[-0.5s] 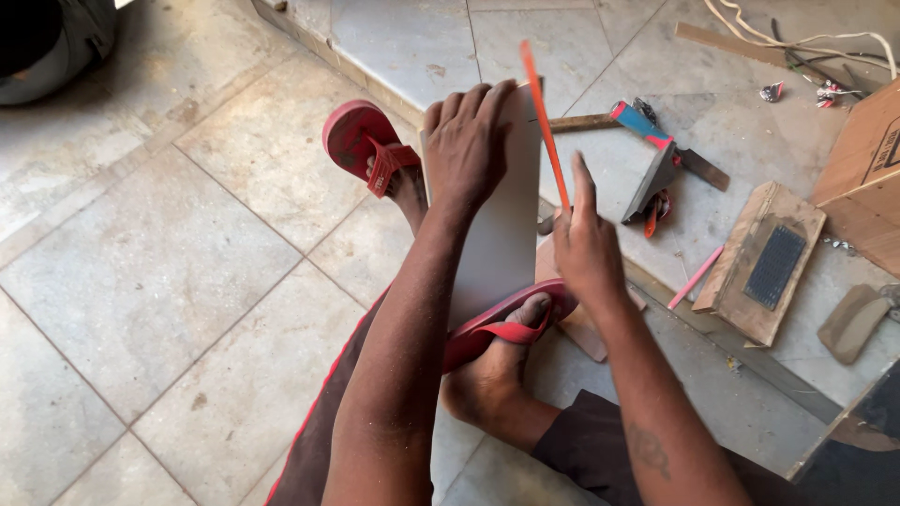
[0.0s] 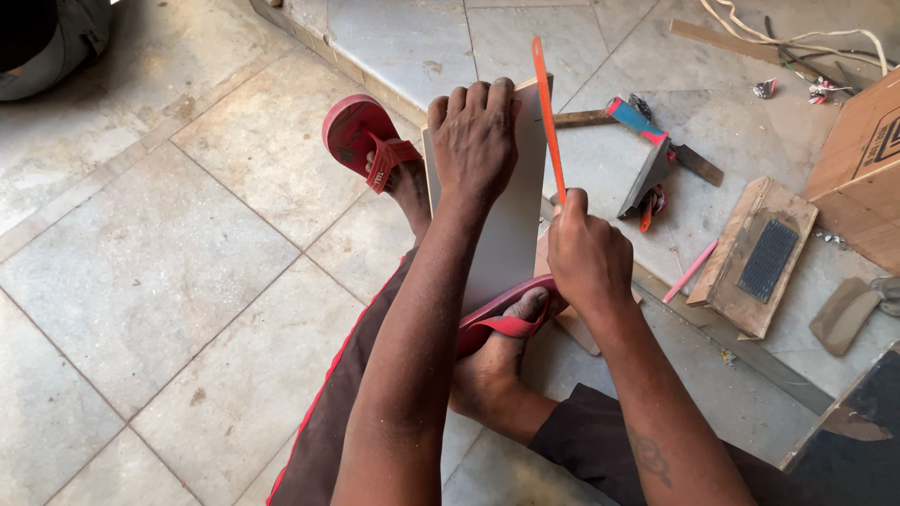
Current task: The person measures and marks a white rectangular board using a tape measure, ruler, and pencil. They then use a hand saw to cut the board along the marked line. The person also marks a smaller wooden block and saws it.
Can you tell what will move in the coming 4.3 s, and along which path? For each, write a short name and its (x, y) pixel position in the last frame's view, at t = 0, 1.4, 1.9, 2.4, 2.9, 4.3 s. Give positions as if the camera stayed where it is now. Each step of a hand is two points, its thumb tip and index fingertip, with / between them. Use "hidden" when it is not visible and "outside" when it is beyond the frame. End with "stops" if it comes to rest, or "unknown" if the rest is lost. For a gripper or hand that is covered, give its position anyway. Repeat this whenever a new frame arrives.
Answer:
orange hacksaw blade: (548, 121) (553, 61) (546, 53) (546, 44) (546, 38) (554, 124)
left hand: (513, 100)/(502, 89) (522, 103)/(516, 86) (520, 103)/(515, 82) (525, 114)/(518, 82) (524, 140)/(523, 79) (517, 128)/(514, 84)
right hand: (553, 213)/(568, 211) (549, 144)/(562, 156) (547, 135)/(561, 145) (547, 125)/(560, 132) (549, 117)/(562, 125) (546, 205)/(557, 207)

